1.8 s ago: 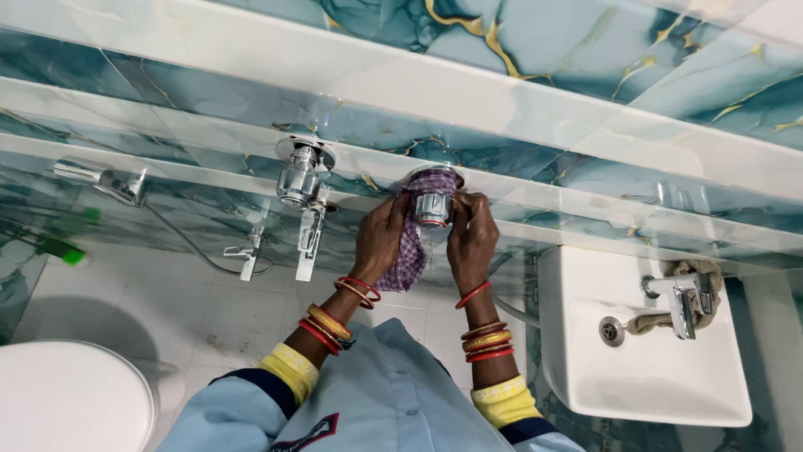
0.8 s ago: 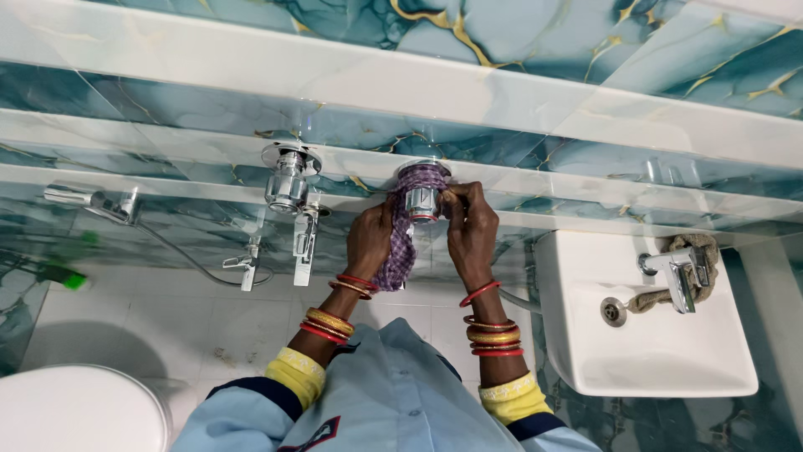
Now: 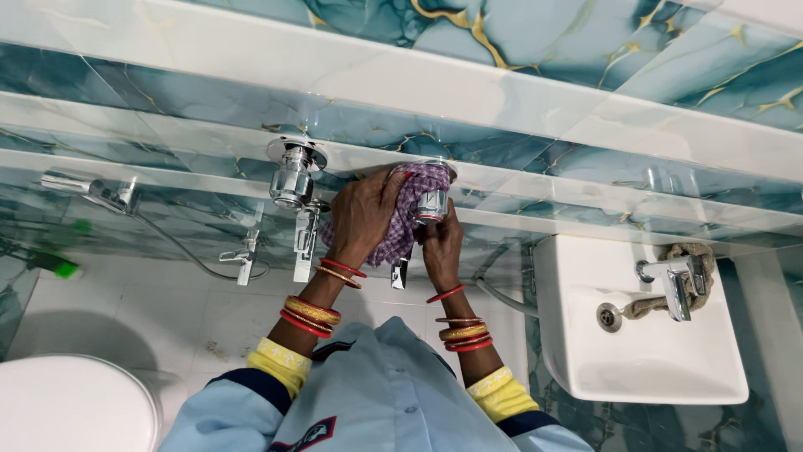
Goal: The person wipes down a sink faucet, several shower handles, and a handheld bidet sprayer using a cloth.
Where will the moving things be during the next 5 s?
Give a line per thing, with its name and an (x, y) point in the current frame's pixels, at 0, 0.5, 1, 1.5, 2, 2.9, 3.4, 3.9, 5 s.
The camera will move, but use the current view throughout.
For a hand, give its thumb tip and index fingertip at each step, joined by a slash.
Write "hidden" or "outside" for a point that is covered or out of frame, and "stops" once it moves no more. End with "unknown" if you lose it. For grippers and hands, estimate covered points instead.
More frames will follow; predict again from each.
purple checkered cloth: (400, 220) (403, 221) (397, 221) (392, 224) (355, 264) (410, 291) (425, 211) (426, 245) (422, 230)
left hand: (397, 178)/(396, 182) (393, 183)/(391, 197) (386, 188)/(386, 207) (379, 213)/(383, 211) (330, 247)/(341, 265) (401, 271)/(397, 255) (414, 220)/(400, 184) (412, 220)/(409, 188) (419, 220)/(411, 184)
right hand: (426, 215)/(426, 207) (429, 213)/(431, 204) (442, 197)/(442, 197) (453, 193)/(447, 186) (420, 271)/(423, 274) (444, 259)/(433, 264) (454, 185)/(455, 188) (429, 182)/(429, 174) (436, 176)/(437, 177)

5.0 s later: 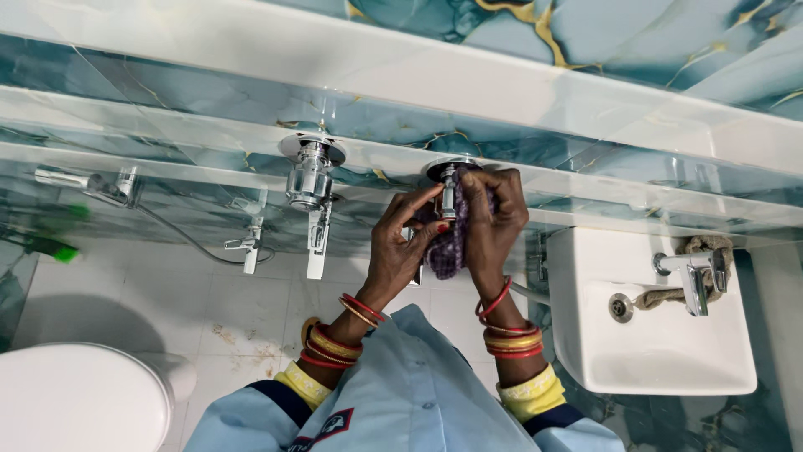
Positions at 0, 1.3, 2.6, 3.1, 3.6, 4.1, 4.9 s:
purple checkered cloth: (449, 241) (445, 246) (418, 245) (431, 248) (426, 250) (416, 256) (419, 263)
left hand: (444, 228)/(438, 189) (438, 222)/(432, 182) (418, 226)/(428, 179) (433, 230)/(435, 186) (425, 225)/(430, 181) (417, 228)/(426, 185) (419, 226)/(423, 181)
right hand: (467, 183)/(468, 185) (453, 227)/(447, 205) (444, 216)/(439, 199) (471, 202)/(472, 189) (469, 207)/(473, 200) (445, 232)/(454, 212) (457, 191)/(465, 178)

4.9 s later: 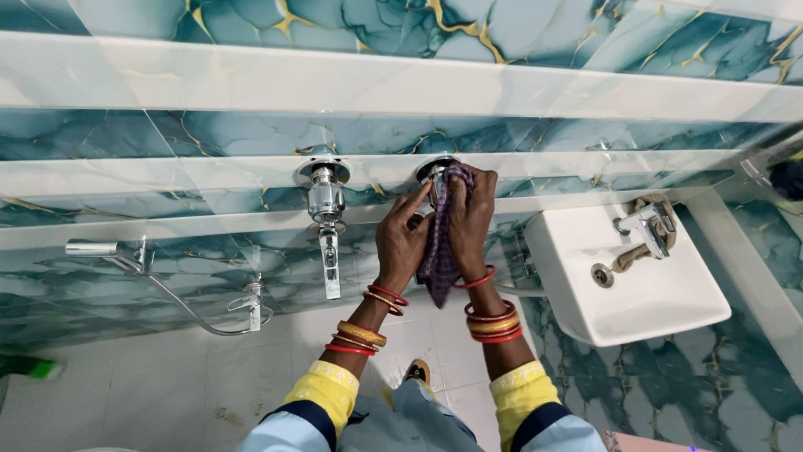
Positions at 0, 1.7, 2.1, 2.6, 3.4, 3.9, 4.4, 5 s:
purple checkered cloth: (440, 245) (428, 242) (434, 250) (431, 239) (430, 218) (445, 238) (451, 235) (492, 220)
right hand: (455, 180)/(458, 170) (445, 190)/(454, 177) (450, 191)/(458, 180) (447, 190)/(454, 178) (442, 196)/(441, 183) (460, 196)/(455, 186) (460, 196)/(456, 182) (432, 214)/(434, 193)

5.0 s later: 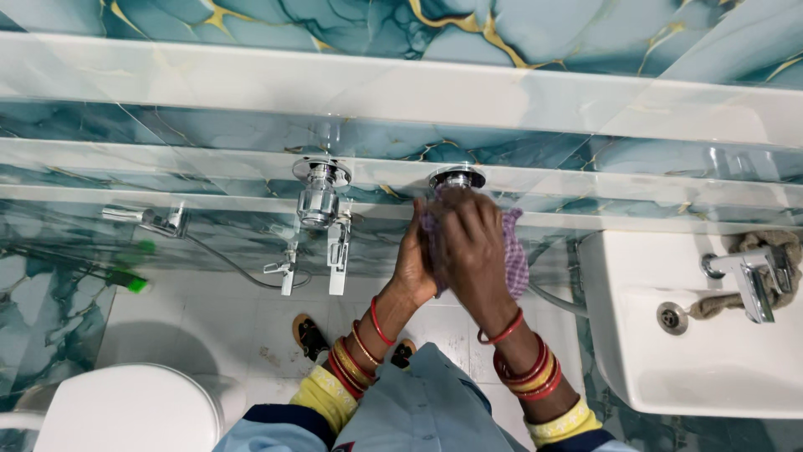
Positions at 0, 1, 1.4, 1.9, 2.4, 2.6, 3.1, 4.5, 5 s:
purple checkered cloth: (508, 247) (446, 257) (439, 271) (440, 268) (404, 282) (400, 272) (433, 241) (434, 263) (437, 266)
left hand: (415, 207)/(453, 208) (443, 231)/(439, 204) (447, 234)/(443, 208) (442, 233)/(442, 206) (417, 282)/(392, 253) (393, 246)/(378, 226) (428, 215)/(423, 197) (420, 209)/(429, 208) (423, 213)/(436, 210)
right hand: (438, 227)/(441, 205) (464, 239)/(469, 218) (469, 238)/(465, 224) (464, 241)/(464, 226) (431, 268)/(416, 242) (475, 222)/(465, 206) (462, 211)/(460, 192) (461, 213)/(455, 195) (461, 215)/(456, 197)

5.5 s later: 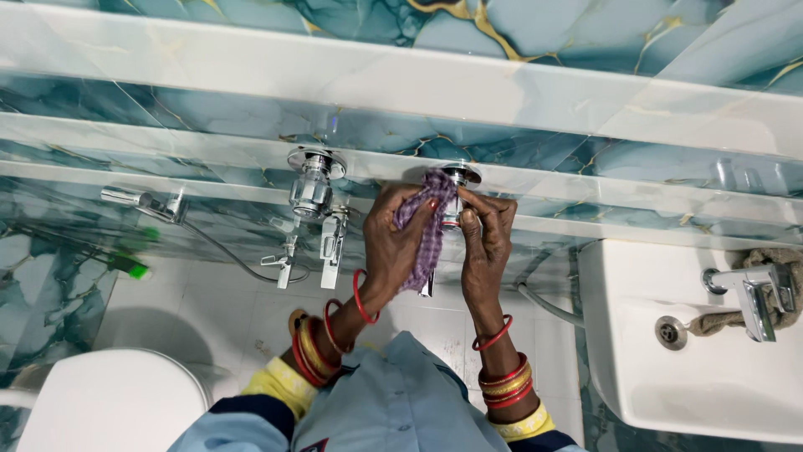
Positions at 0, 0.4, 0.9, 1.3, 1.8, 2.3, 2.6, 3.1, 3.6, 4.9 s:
purple checkered cloth: (428, 230) (433, 222) (467, 225) (455, 213) (467, 220) (475, 218) (469, 196) (455, 220) (447, 238) (435, 255)
left hand: (430, 205)/(426, 196) (437, 194)/(429, 186) (470, 205)/(458, 191) (452, 219)/(450, 196) (465, 232)/(466, 207) (468, 230)/(467, 204) (469, 204)/(462, 184) (451, 219)/(444, 197) (436, 232)/(444, 199) (433, 229)/(442, 199)
right hand: (462, 209)/(458, 190) (469, 211)/(463, 193) (474, 215)/(472, 197) (463, 218)/(484, 187) (463, 227)/(491, 194) (463, 232)/(496, 193) (463, 234)/(484, 199) (483, 254)/(491, 212) (462, 227)/(469, 200) (471, 206)/(463, 195)

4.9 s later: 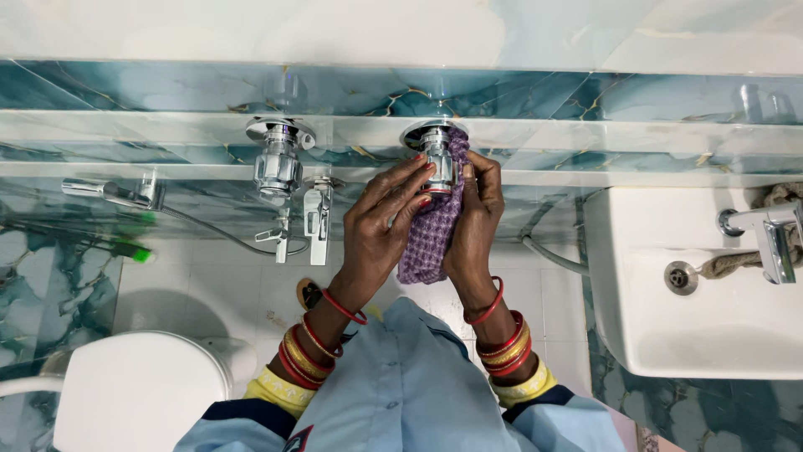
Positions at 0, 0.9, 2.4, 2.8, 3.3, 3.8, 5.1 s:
purple checkered cloth: (433, 226) (436, 255) (430, 241) (438, 248) (431, 246) (433, 249) (442, 281)
left hand: (428, 198)/(434, 164) (435, 197)/(438, 163) (338, 197)/(347, 185) (340, 196)/(349, 187) stops
right hand: (470, 169)/(460, 158) (437, 201)/(439, 190) (439, 219)/(438, 214) (436, 205)/(439, 200) (438, 211)/(431, 200) (438, 216)/(427, 202) (452, 232)/(451, 223)

